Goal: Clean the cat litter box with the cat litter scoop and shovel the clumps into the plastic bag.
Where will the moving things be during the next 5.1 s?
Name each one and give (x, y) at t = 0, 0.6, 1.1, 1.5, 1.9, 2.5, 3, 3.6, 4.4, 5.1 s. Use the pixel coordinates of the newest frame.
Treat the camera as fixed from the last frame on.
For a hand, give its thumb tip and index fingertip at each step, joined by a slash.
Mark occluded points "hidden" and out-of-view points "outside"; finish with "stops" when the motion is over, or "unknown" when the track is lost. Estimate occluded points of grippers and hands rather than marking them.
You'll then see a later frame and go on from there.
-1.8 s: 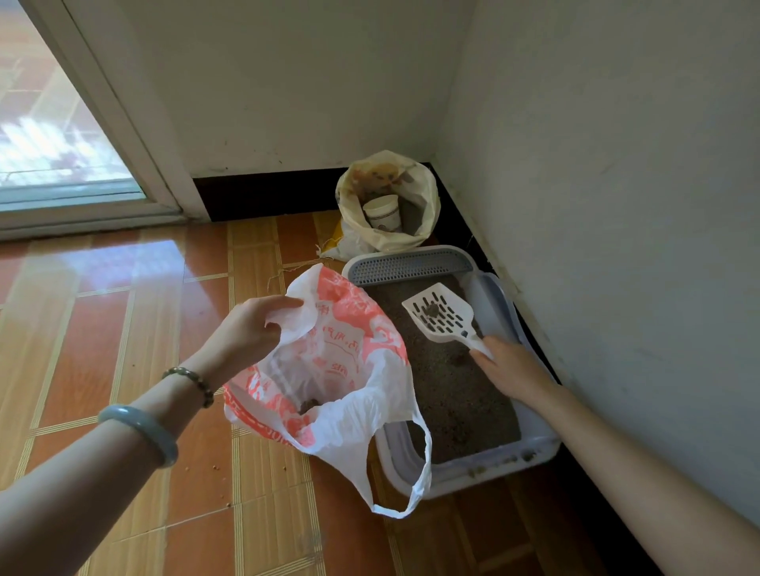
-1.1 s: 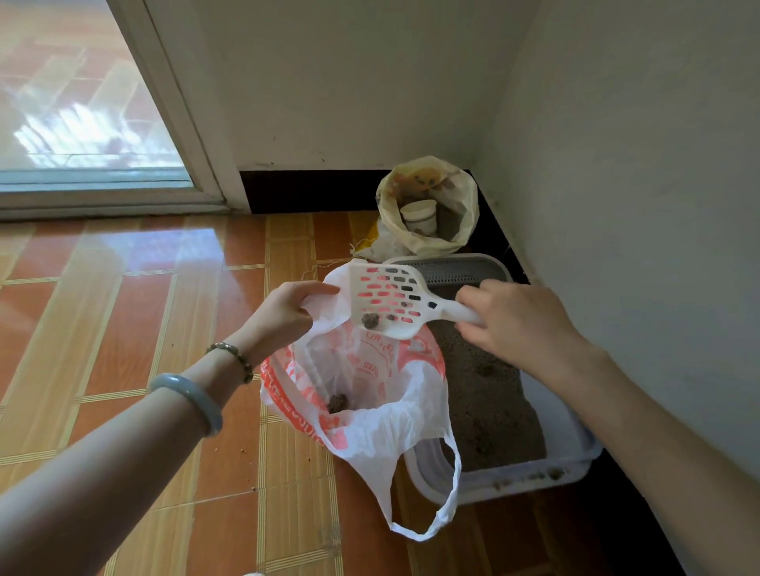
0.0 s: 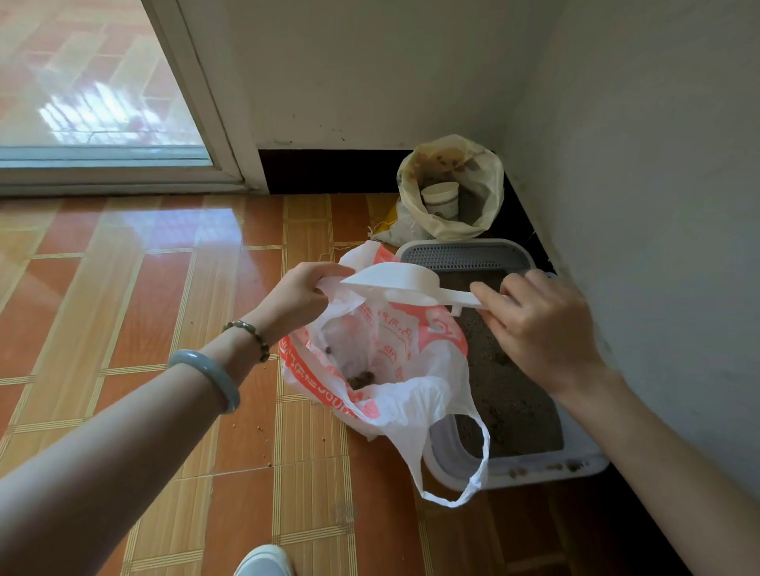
white slotted litter scoop: (406, 287) (410, 296) (445, 291) (525, 351) (527, 383) (489, 345) (479, 334) (507, 299) (521, 294) (486, 278)
left hand: (315, 294)/(352, 268) (312, 298)/(352, 271) (315, 298)/(357, 272) (310, 301)/(357, 276) (316, 298)/(362, 277) (317, 291)/(361, 270) (321, 290)/(364, 270) (330, 295)/(369, 273) (333, 296)/(358, 273) (323, 293)/(360, 276)
right hand: (496, 293)/(488, 289) (491, 311)/(484, 296) (497, 329)/(492, 307) (558, 360)/(580, 372) (554, 392)/(562, 393) (503, 356)/(513, 364) (485, 353)/(490, 354) (532, 340)/(536, 350) (555, 332)/(563, 344) (532, 311)/(538, 319)

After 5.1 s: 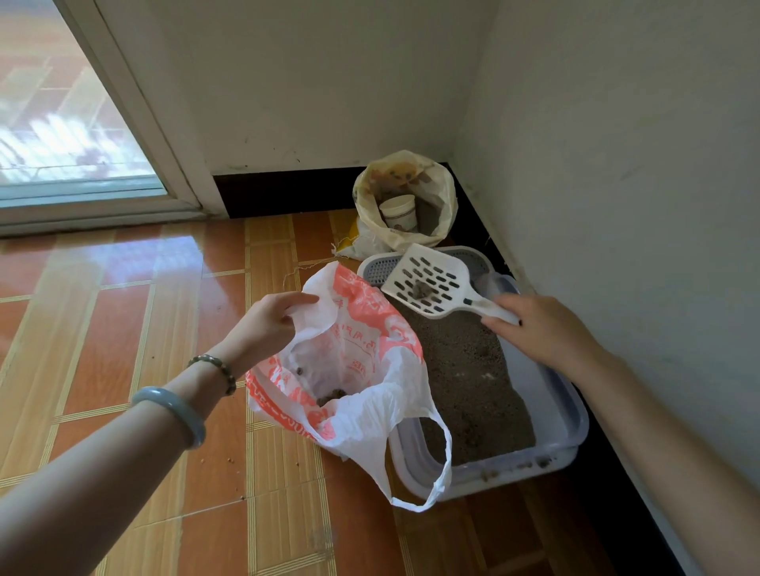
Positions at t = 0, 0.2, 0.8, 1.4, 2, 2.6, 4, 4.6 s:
white slotted litter scoop: (439, 287) (397, 281) (363, 310) (386, 296) (489, 401) (499, 422) (435, 360) (456, 330)
right hand: (485, 316)/(492, 323) (456, 312)/(463, 298) (442, 296)/(428, 288) (452, 319)/(444, 302) (526, 396)/(536, 393) (526, 408)/(538, 397) (433, 382)/(442, 375) (466, 367)/(469, 372)

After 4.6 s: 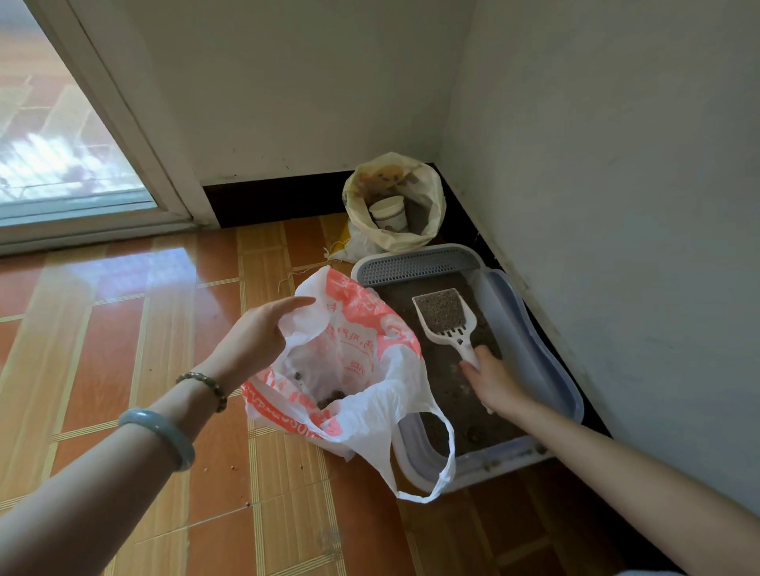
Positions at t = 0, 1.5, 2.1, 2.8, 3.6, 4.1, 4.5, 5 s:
white slotted litter scoop: (450, 325) (450, 303) (357, 291) (387, 292) (515, 406) (513, 415) (479, 420) (438, 377)
left hand: (274, 323)/(311, 295) (277, 316)/(303, 297) (259, 315)/(285, 294) (265, 311)/(290, 292) (267, 313)/(297, 293) (266, 312)/(295, 295) stops
right hand: (461, 360)/(465, 365) (479, 337)/(483, 333) (437, 304)/(431, 292) (440, 318)/(433, 313) (542, 394)/(536, 362) (552, 419)/(557, 399) (527, 430)/(523, 417) (444, 398)/(459, 413)

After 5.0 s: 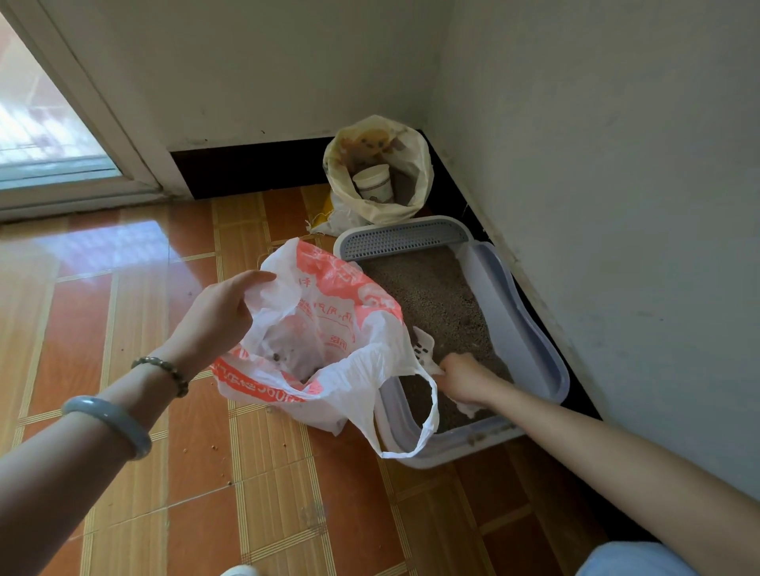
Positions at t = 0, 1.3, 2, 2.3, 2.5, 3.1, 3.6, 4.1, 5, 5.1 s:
white slotted litter scoop: (424, 353) (443, 294) (450, 297) (451, 293) (450, 293) (428, 258) (344, 293) (340, 286) (479, 355) (473, 346)
right hand: (430, 373)/(444, 389) (463, 330)/(468, 342) (469, 330)/(477, 344) (468, 327)/(476, 342) (470, 327)/(479, 337) (459, 293)/(474, 307) (423, 305)/(422, 306) (421, 291)/(410, 276) (506, 368)/(513, 364) (499, 369)/(507, 372)

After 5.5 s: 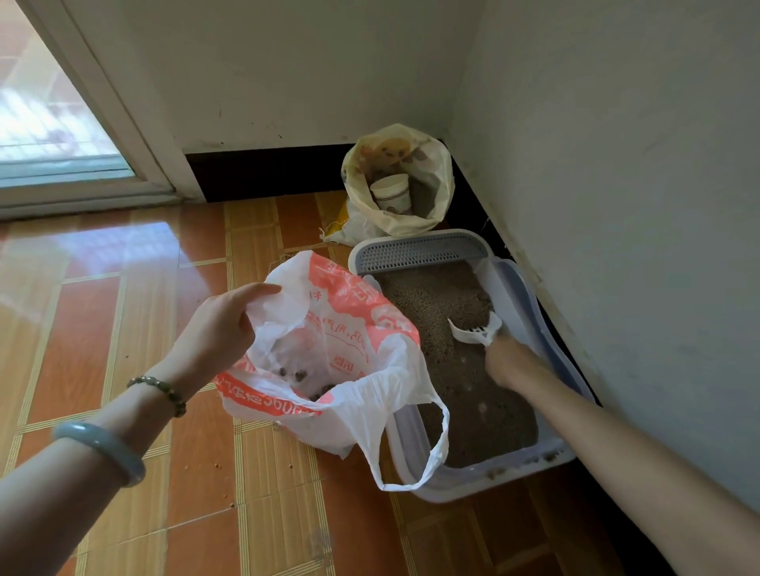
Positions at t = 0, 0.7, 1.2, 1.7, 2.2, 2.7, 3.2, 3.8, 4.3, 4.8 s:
white slotted litter scoop: (477, 331) (475, 308) (486, 304) (497, 295) (495, 300) (488, 305) (430, 249) (354, 304) (477, 304) (493, 393)
left hand: (237, 303)/(275, 283) (232, 308)/(268, 288) (244, 305)/(283, 279) (249, 308)/(287, 285) (249, 305)/(286, 282) (247, 305)/(284, 281) (245, 307)/(279, 281) (236, 308)/(268, 278) (229, 310)/(265, 281) (253, 313)/(291, 285)
right hand: (501, 357)/(497, 359) (495, 339)/(503, 348) (509, 340)/(518, 346) (529, 330)/(540, 341) (527, 336)/(543, 348) (519, 339)/(535, 349) (484, 300)/(505, 304) (429, 316)/(435, 309) (520, 327)/(542, 334) (519, 391)/(536, 388)

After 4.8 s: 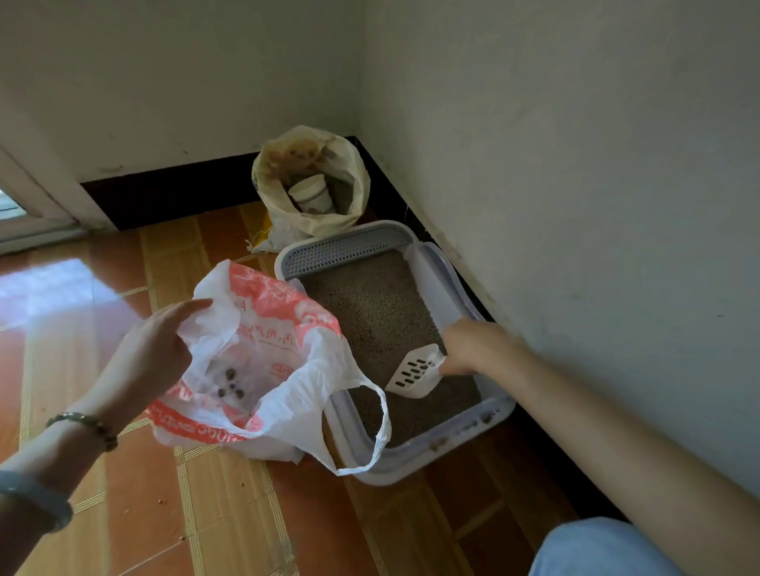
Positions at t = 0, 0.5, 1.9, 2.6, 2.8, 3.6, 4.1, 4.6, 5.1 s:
white slotted litter scoop: (423, 369) (418, 372) (359, 289) (372, 338) (395, 320) (409, 354) (382, 328) (439, 373) (405, 316)
left hand: (168, 336)/(207, 301) (191, 328)/(197, 296) (358, 413)/(359, 384) (346, 408)/(357, 381) (344, 408)/(356, 383) (339, 406)/(356, 380) (336, 408)/(354, 382) (338, 404)/(354, 380) (332, 410)/(355, 379)
right hand: (446, 363)/(459, 356) (439, 379)/(450, 370) (394, 302)/(388, 290) (404, 350)/(398, 340) (436, 341)/(423, 331) (424, 364)/(431, 362) (399, 345)/(403, 348) (460, 371)/(466, 375) (419, 331)/(424, 331)

